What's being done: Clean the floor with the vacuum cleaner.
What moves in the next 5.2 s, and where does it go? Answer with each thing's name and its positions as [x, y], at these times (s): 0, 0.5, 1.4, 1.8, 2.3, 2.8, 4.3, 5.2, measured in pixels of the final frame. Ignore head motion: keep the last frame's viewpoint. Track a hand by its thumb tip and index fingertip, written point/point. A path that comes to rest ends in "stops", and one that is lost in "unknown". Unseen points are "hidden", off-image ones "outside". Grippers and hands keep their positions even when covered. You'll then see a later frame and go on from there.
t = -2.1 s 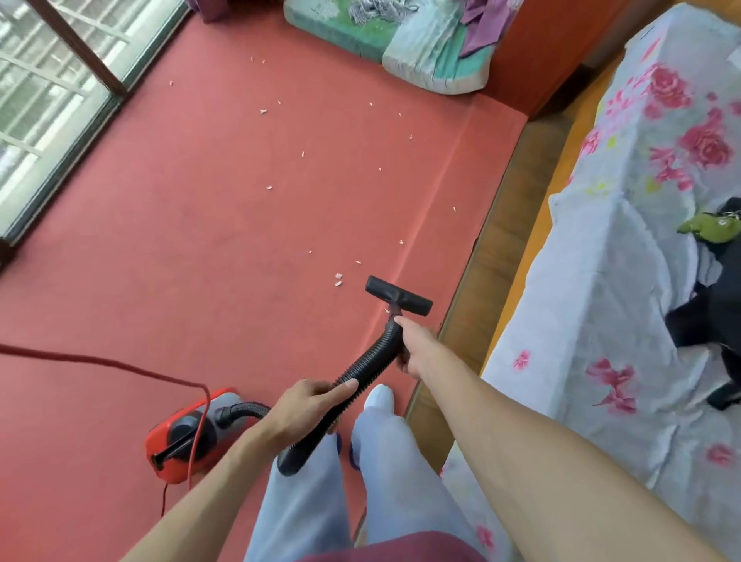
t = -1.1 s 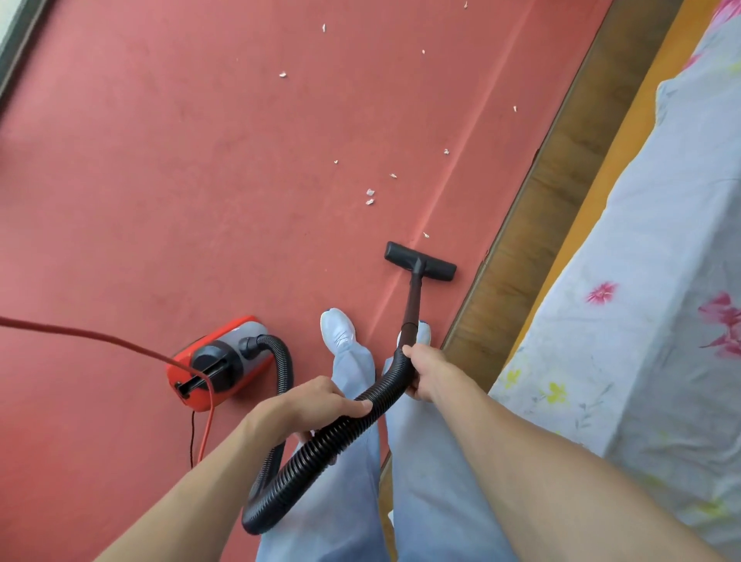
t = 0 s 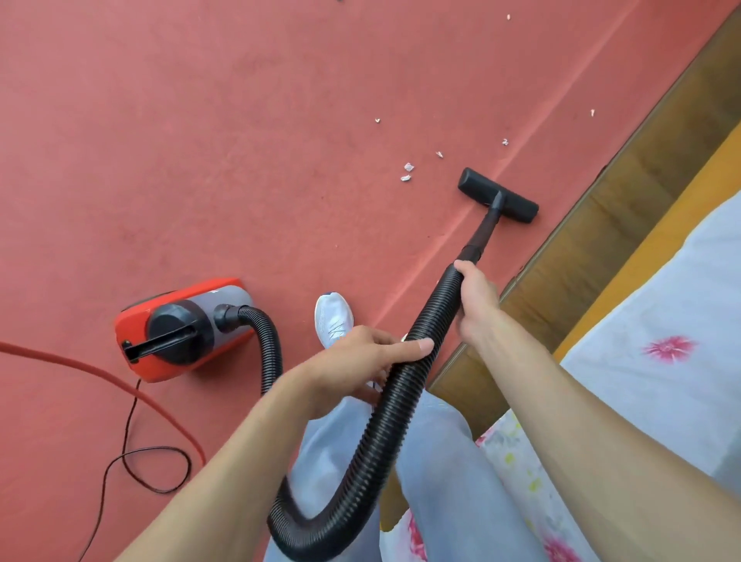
vacuum cleaner hose with black floor nozzle: [438, 315] [414, 317] [411, 228] [426, 224] [385, 222] [404, 121] outside outside
left hand: [436, 344]/[418, 373] [397, 376]/[396, 386] [407, 248]/[410, 276] [395, 254]/[398, 286] [384, 249]/[387, 268] [371, 88]/[356, 171] unknown
right hand: [451, 263]/[446, 275] [413, 262]/[409, 280] [405, 166]/[408, 188] [416, 171]/[408, 189] [376, 177]/[373, 188] [422, 53]/[406, 76] outside outside/[341, 7]

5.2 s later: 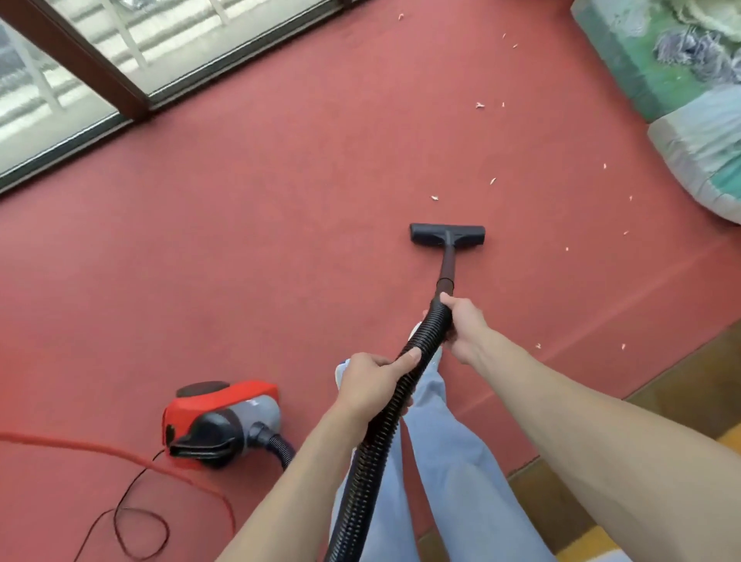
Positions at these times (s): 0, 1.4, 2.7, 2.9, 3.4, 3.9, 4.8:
vacuum cleaner hose with black floor nozzle: [430, 333] [473, 289] [453, 414] [451, 410] [481, 434] [505, 430] [587, 443]
left hand: [419, 351]/[408, 387] [465, 312]/[467, 316] [441, 428]/[438, 424] [441, 420]/[437, 419] [468, 448]/[473, 439] [491, 456]/[488, 437] [593, 466]/[593, 450]
right hand: [435, 299]/[433, 305] [480, 247]/[473, 251] [479, 391]/[471, 394] [477, 390]/[473, 394] [503, 405]/[490, 406] [534, 397]/[524, 395] [613, 419]/[595, 413]

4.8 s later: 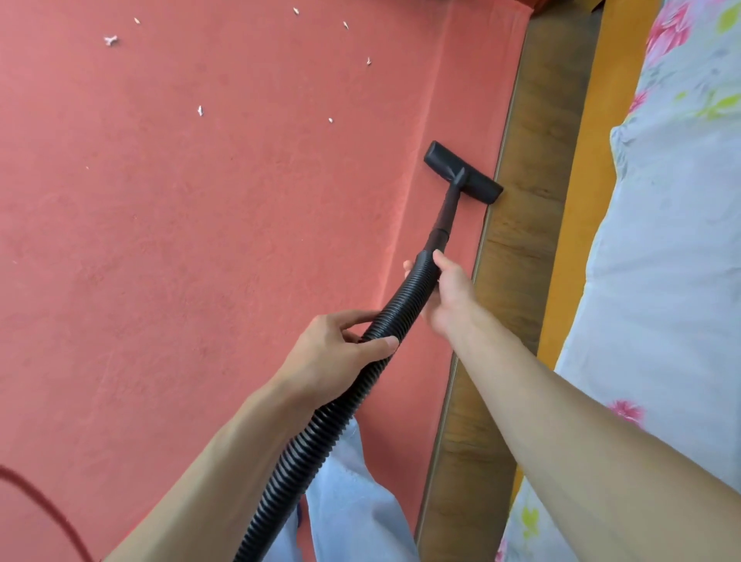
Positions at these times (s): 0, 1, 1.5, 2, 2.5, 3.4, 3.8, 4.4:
vacuum cleaner hose with black floor nozzle: [405, 305] [402, 430] outside [598, 151] [490, 42] [437, 2] outside [470, 26]
left hand: [395, 340]/[395, 315] [395, 517]/[394, 481] outside outside outside/[533, 5] outside/[468, 11] outside/[527, 2] [497, 16]/[494, 34]
right hand: [426, 252]/[413, 259] [410, 340]/[394, 356] [535, 431]/[503, 451] [491, 84]/[491, 114] [420, 19]/[432, 34] outside/[388, 24] outside/[446, 14] [432, 6]/[435, 27]

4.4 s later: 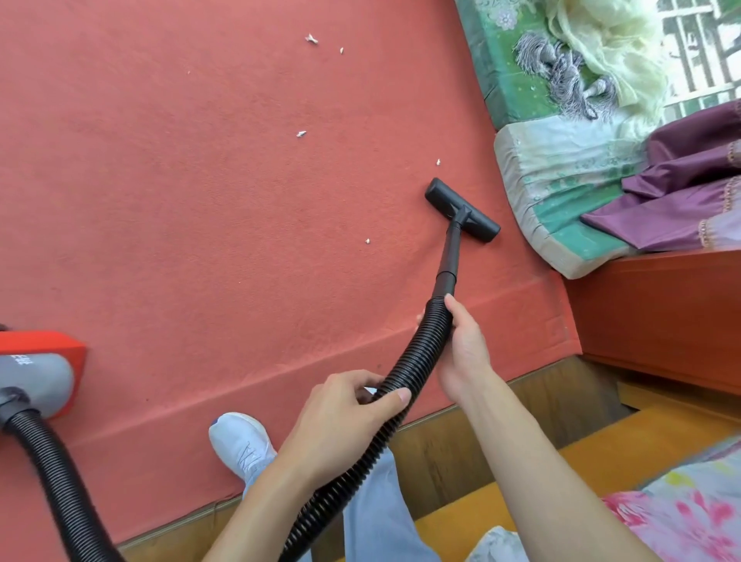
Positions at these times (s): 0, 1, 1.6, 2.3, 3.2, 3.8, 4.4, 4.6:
vacuum cleaner hose with black floor nozzle: [423, 351] [399, 386] [301, 485] [329, 463] outside hidden outside outside
left hand: [412, 388]/[406, 391] [387, 420]/[380, 421] outside [285, 561]/outside unknown
right hand: [438, 296]/[426, 308] [413, 318]/[406, 330] [315, 397]/[310, 414] [342, 371]/[335, 385] [463, 425]/[421, 425] [670, 62]/[642, 116] outside outside

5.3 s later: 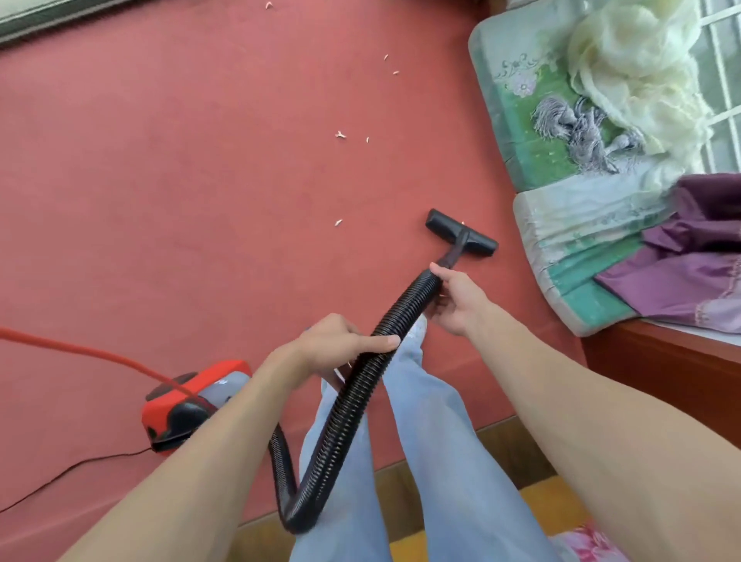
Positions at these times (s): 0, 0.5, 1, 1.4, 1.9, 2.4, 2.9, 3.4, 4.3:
vacuum cleaner hose with black floor nozzle: [404, 312] [402, 302] [338, 284] [294, 327] [288, 372] [297, 384] [286, 364] [285, 342] [295, 314]
left hand: [400, 340]/[374, 366] [399, 328]/[378, 347] [335, 307]/[322, 329] [288, 360]/[289, 377] [282, 415]/[283, 430] [274, 443]/[287, 440] [265, 426]/[287, 417] [259, 381]/[269, 396] [266, 362]/[279, 362]
right hand: [425, 267]/[423, 278] [414, 266]/[417, 273] [362, 242]/[374, 246] [302, 278]/[315, 279] [293, 322]/[303, 321] [296, 332]/[308, 332] [279, 313]/[292, 313] [286, 293]/[303, 294] [301, 256]/[312, 255]

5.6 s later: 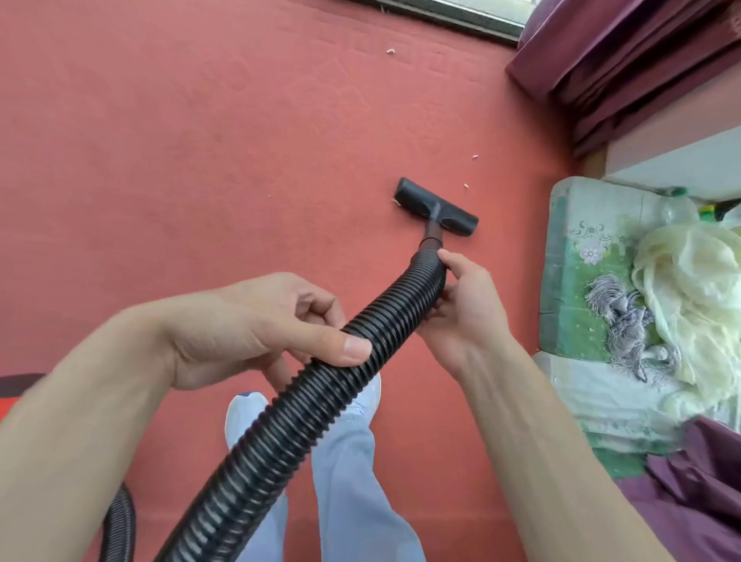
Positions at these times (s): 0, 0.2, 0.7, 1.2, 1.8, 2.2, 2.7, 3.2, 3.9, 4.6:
vacuum cleaner hose with black floor nozzle: [396, 311] [390, 296] [367, 301] [273, 365] [331, 344] [398, 404] [426, 364] [513, 315] [509, 178] hidden
left hand: [368, 366]/[344, 358] [341, 346]/[322, 336] [349, 327]/[344, 347] [89, 478]/[164, 417] [300, 380]/[298, 391] [338, 477]/[345, 445] [422, 405]/[405, 404] [522, 361]/[501, 359] [529, 183]/[486, 220] unknown
right hand: [428, 255]/[414, 266] [437, 250]/[412, 265] [397, 250]/[395, 262] [344, 300]/[335, 322] [363, 278]/[360, 291] [433, 332]/[420, 333] [455, 302]/[433, 308] [538, 256]/[499, 267] [539, 140]/[512, 161] unknown

